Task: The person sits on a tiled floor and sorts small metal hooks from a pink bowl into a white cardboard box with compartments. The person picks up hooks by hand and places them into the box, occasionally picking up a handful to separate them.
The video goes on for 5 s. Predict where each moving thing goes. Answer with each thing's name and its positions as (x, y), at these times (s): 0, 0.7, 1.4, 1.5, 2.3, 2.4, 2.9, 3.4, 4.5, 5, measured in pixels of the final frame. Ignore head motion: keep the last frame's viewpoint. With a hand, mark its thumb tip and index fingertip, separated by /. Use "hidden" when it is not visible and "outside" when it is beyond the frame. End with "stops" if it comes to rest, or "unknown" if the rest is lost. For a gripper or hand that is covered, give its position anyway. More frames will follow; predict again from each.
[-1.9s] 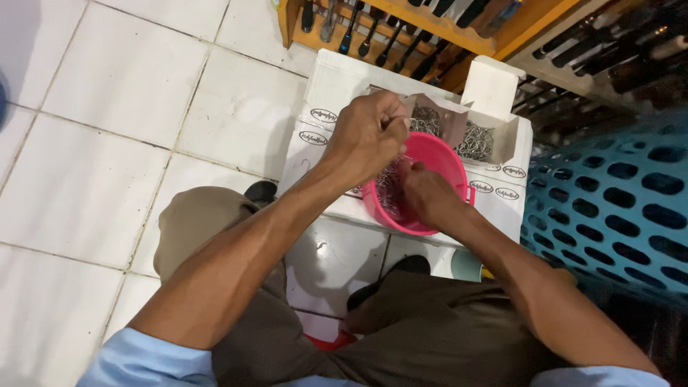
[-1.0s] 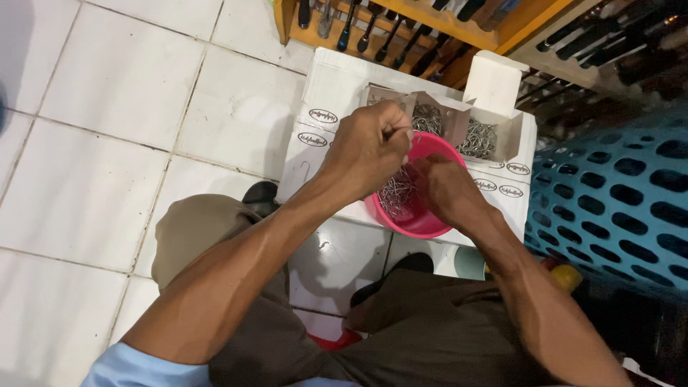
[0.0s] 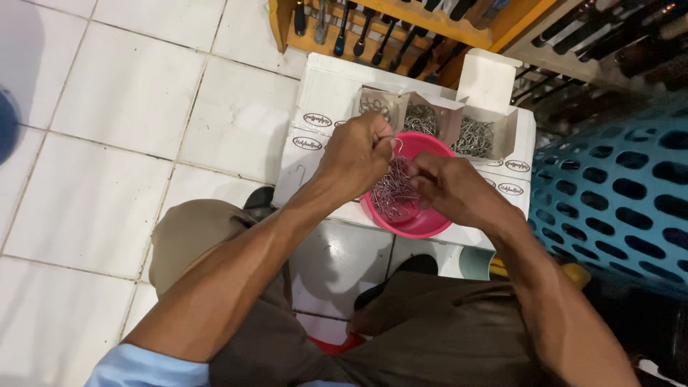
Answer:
silver fishing hook: (396, 144) (395, 145) (396, 161) (398, 163) (414, 162) (411, 158) (411, 167) (411, 167) (405, 151) (395, 155)
silver fishing hook: hidden hidden (409, 180) (409, 180) (428, 166) (428, 165) (419, 168) (419, 166) (499, 120) hidden
left hand: (387, 142)/(391, 147) (389, 143)/(392, 147) (397, 161)/(410, 161) (399, 165)/(410, 165) (408, 167)/(424, 147) (404, 166)/(419, 143) (405, 165)/(416, 159) (406, 163)/(417, 158) (399, 148)/(411, 143) (389, 152)/(402, 150)
right hand: (417, 184)/(411, 186) (406, 184)/(411, 190) (429, 184)/(413, 184) (429, 181)/(415, 185) (446, 163)/(437, 156) (444, 162)/(438, 155) (428, 166)/(422, 158) (426, 165)/(421, 158) (507, 133)/(500, 122) (419, 188)/(416, 174)

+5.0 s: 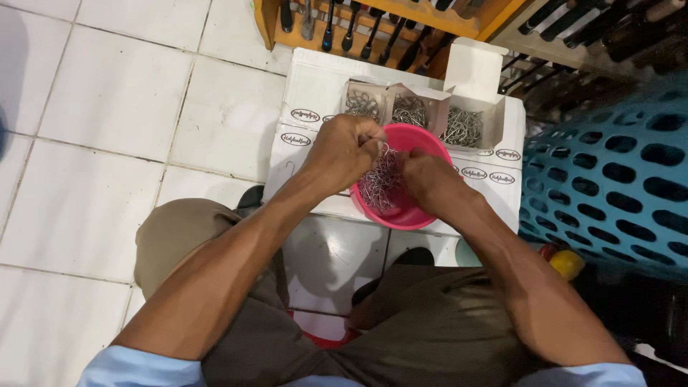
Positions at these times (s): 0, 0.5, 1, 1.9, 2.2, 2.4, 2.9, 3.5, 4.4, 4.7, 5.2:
silver fishing hook: hidden hidden (409, 164) (399, 152) (404, 152) (404, 152) (400, 154) stops
left hand: (376, 145)/(390, 143) (377, 147)/(386, 146) (379, 146)/(391, 146) (390, 157)/(394, 143) (392, 156)/(396, 146) (387, 152)/(398, 144) stops
right hand: (410, 181)/(407, 168) (397, 182)/(393, 177) (411, 166)/(401, 158) (400, 164)/(398, 143) (414, 155)/(407, 142) (411, 162)/(405, 141) (407, 157)/(402, 141) stops

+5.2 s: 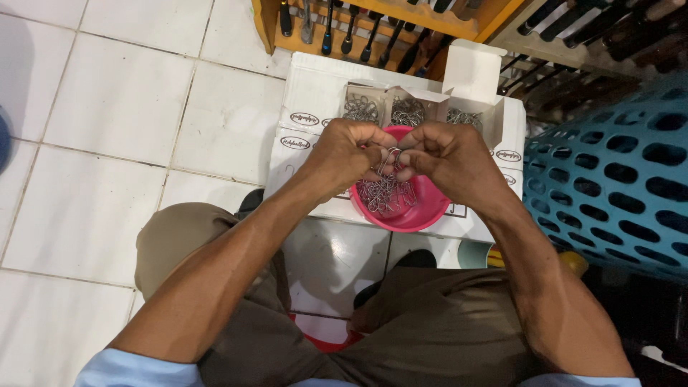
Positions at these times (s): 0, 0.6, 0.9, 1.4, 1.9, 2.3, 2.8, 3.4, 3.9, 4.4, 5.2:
silver fishing hook: (384, 157) (384, 156) (384, 155) (377, 129) (363, 106) (364, 111) (365, 114) (364, 111) (367, 120) (372, 138) (375, 147)
silver fishing hook: (393, 158) (394, 157) (393, 156) (445, 125) (446, 121) (444, 122) (441, 125) hidden hidden hidden hidden
left hand: (381, 152)/(396, 143) (382, 153)/(396, 144) (382, 153)/(396, 142) (370, 130)/(380, 120) (354, 108)/(365, 96) (357, 115)/(370, 101) (356, 114)/(368, 104) (355, 116)/(367, 112) (357, 119)/(369, 114) (369, 134)/(379, 128) (367, 143)/(377, 139)
right hand: (400, 158)/(397, 144) (399, 159)/(396, 143) (399, 158)/(397, 144) (444, 124)/(443, 111) (449, 121)/(448, 112) (443, 122)/(445, 113) (447, 120)/(446, 114) (445, 123)/(440, 118) (419, 139)/(409, 136) (396, 180)/(389, 163) (379, 183)/(390, 178)

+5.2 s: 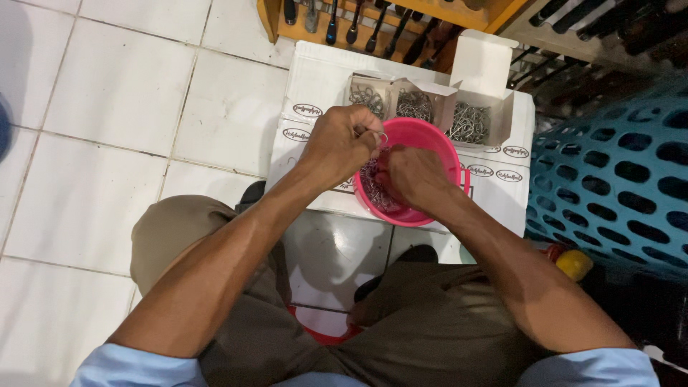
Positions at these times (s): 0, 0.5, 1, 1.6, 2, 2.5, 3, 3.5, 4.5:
silver fishing hook: (381, 140) (380, 137) (383, 137) (390, 149) (390, 148) (378, 155) (378, 156) (381, 147) (385, 143)
silver fishing hook: hidden hidden (401, 163) (400, 144) (402, 144) (470, 128) (459, 156) (501, 114) hidden
left hand: (373, 135)/(383, 132) (372, 135)/(382, 132) (375, 136)/(387, 131) (384, 147)/(395, 141) (382, 148)/(393, 142) (366, 158)/(369, 166) (369, 156)/(375, 169) (376, 148)/(381, 159) (379, 140)/(384, 146)
right hand: (383, 177)/(395, 171) (394, 177)/(390, 173) (414, 165)/(403, 167) (407, 141)/(404, 139) (410, 143)/(406, 140) (473, 122)/(471, 133) (467, 151)/(459, 158) (509, 110)/(503, 123) (487, 110)/(475, 116)

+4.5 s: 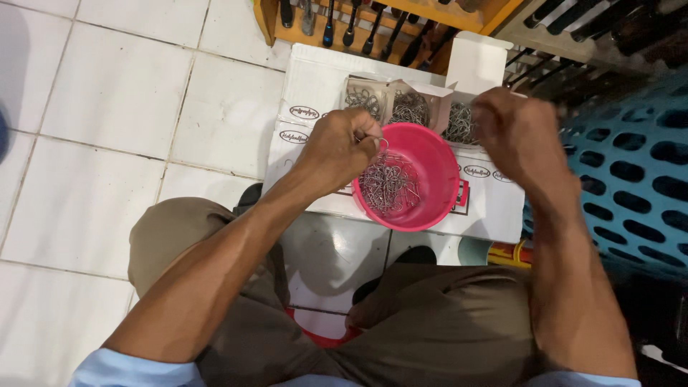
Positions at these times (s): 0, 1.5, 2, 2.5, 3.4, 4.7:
left hand: (375, 142)/(380, 148) (373, 146)/(381, 148) (373, 145)/(380, 148) (374, 146)/(381, 147) (372, 147)/(379, 149) (384, 150)/(394, 149)
right hand: (481, 112)/(470, 118) (402, 177)/(401, 173) (382, 186)/(388, 177) (394, 179)/(399, 180) (400, 196)/(396, 173) (422, 175)/(408, 174)

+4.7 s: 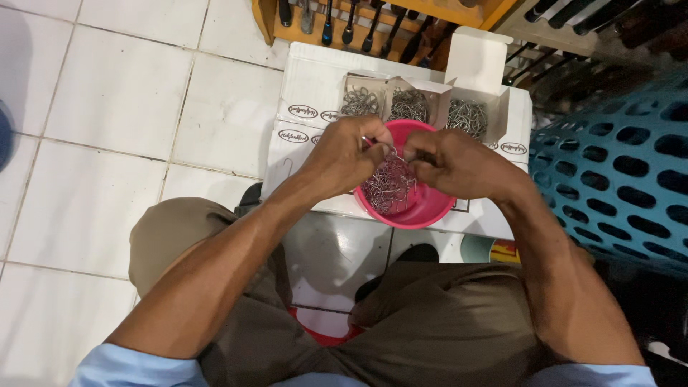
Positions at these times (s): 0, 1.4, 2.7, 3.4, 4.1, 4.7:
silver fishing hook: (403, 161) (418, 162) (404, 162) (499, 103) hidden hidden
left hand: (382, 148)/(392, 146) (390, 169)/(399, 167) (387, 162)/(398, 155) (387, 144)/(392, 148) (378, 144)/(389, 142) (378, 149)/(389, 144)
right hand: (421, 172)/(407, 171) (425, 163)/(429, 168) (419, 157)/(404, 153) (516, 105)/(505, 105) (423, 166)/(407, 161) (398, 185)/(408, 186)

